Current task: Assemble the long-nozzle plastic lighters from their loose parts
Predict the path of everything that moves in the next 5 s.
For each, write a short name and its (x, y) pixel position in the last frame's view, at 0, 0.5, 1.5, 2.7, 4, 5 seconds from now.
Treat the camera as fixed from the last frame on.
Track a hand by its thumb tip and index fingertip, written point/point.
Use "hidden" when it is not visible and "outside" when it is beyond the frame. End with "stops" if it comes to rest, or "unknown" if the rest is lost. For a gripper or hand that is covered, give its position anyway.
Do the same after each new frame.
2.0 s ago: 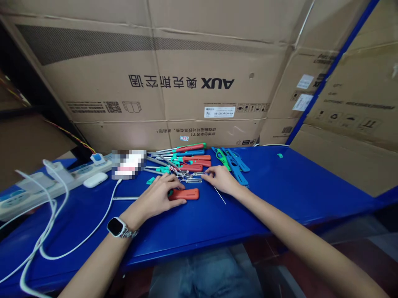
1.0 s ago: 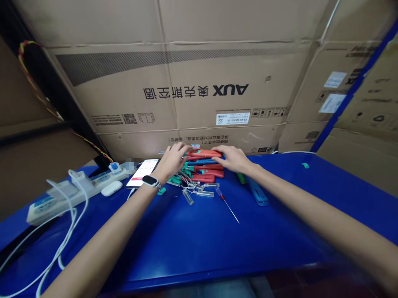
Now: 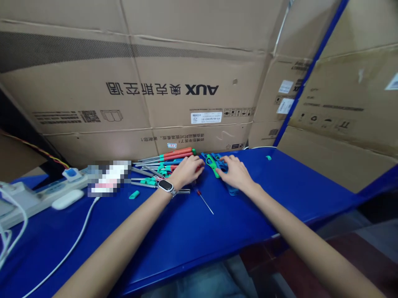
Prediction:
blue lighter shell half: hidden (228, 173) (159, 216) (162, 229) stops
blue lighter shell half: hidden (220, 167) (172, 199) (187, 170) hidden hidden
left hand: (202, 168)/(203, 168) (213, 176)/(213, 170) (163, 202)/(165, 196) (163, 207)/(155, 216) (162, 170)/(165, 168) (151, 172)/(159, 164)
right hand: (217, 168)/(219, 162) (224, 180)/(224, 168) (180, 201)/(176, 197) (185, 173)/(188, 170) (176, 178)/(176, 178) (172, 179)/(170, 175)

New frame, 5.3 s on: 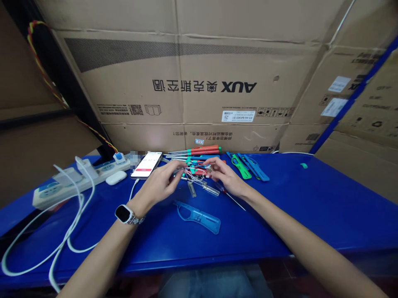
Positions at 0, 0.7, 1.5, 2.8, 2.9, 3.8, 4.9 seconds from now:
blue lighter shell half: (200, 217) (200, 217) (207, 201) (204, 202) (204, 201) (205, 201) (202, 205)
metal nozzle tube with wired igniter: (185, 166) (176, 182) (162, 200) (154, 208) (154, 208) (156, 208) (152, 208)
left hand: (183, 171)/(187, 169) (182, 186)/(186, 184) (200, 208)/(196, 210) (197, 201)/(200, 201) (196, 201)/(199, 202) (198, 201)/(203, 200) (192, 204)/(200, 202)
right hand: (209, 173)/(204, 166) (205, 194)/(203, 195) (208, 191)/(205, 191) (207, 199)/(207, 193) (209, 197)/(208, 192) (211, 195)/(207, 191) (206, 200)/(203, 199)

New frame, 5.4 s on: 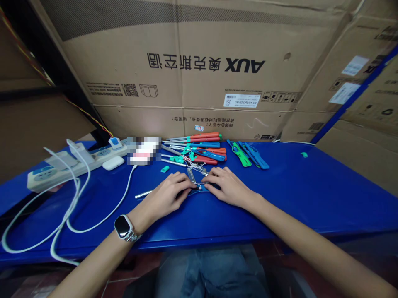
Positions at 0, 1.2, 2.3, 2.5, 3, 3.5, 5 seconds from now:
left hand: (189, 189)/(197, 189) (190, 188)/(196, 190) (189, 186)/(194, 187) (190, 186)/(195, 187) (192, 189)/(196, 188) (192, 187)/(194, 185) (196, 194)/(200, 190)
right hand: (205, 186)/(202, 184) (203, 187)/(202, 188) (202, 188)/(202, 186) (201, 187)/(202, 188) (200, 184)/(202, 186) (197, 188)/(202, 187) (207, 191)/(207, 192)

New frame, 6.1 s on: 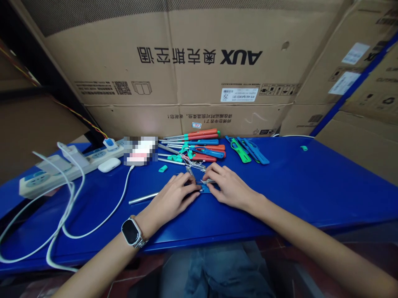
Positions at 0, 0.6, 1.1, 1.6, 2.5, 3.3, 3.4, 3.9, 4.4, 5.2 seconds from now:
left hand: (199, 193)/(202, 191) (198, 193)/(201, 181) (198, 191)/(201, 184) (196, 190)/(199, 186) (196, 191)/(198, 187) (196, 192)/(201, 191) (197, 193)/(201, 191) (197, 192)/(199, 191) (198, 192)/(198, 188) (198, 192)/(196, 186)

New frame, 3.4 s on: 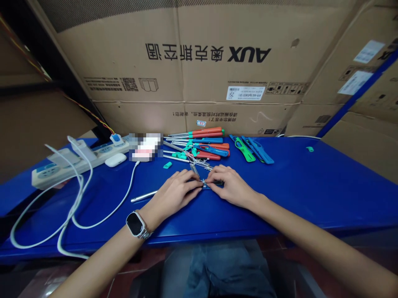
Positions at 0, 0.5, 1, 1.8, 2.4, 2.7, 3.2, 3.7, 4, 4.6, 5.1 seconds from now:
blue lighter shell half: (205, 186) (206, 186) (206, 185) (206, 185) (205, 185) (205, 185) (204, 185) (198, 186) stops
metal nozzle tube with wired igniter: (150, 195) (150, 196) (150, 196) (150, 196) (150, 196) (150, 196) (149, 197) (145, 197) (145, 198) (165, 184) (150, 190)
left hand: (201, 189)/(205, 188) (202, 189)/(203, 188) (202, 189)/(202, 185) (202, 189)/(200, 183) (202, 188)/(200, 182) (202, 189)/(202, 181) (199, 187)/(201, 182) (192, 181)/(194, 183) (192, 180)/(192, 184) (188, 178)/(190, 182) (187, 181)/(190, 185)
right hand: (209, 184)/(207, 186) (209, 183)/(206, 185) (210, 185)/(206, 185) (210, 183)/(207, 183) (210, 182)/(206, 182) (210, 182)/(206, 183) (210, 183)/(200, 182) (203, 180)/(204, 182) stops

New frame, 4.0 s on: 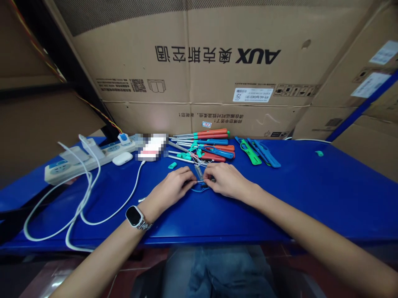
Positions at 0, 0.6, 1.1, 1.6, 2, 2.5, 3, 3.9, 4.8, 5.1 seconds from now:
metal nozzle tube with wired igniter: (149, 197) (169, 184) (154, 189) (154, 188) (155, 187) (172, 183) stops
left hand: (196, 181)/(196, 185) (192, 179)/(194, 182) (191, 182)/(194, 186) (196, 181)/(197, 184) (196, 180)/(196, 182) (189, 181)/(192, 179) (188, 180)/(191, 183) (189, 180)/(193, 181) (186, 182)/(189, 184) (187, 182)/(188, 183)

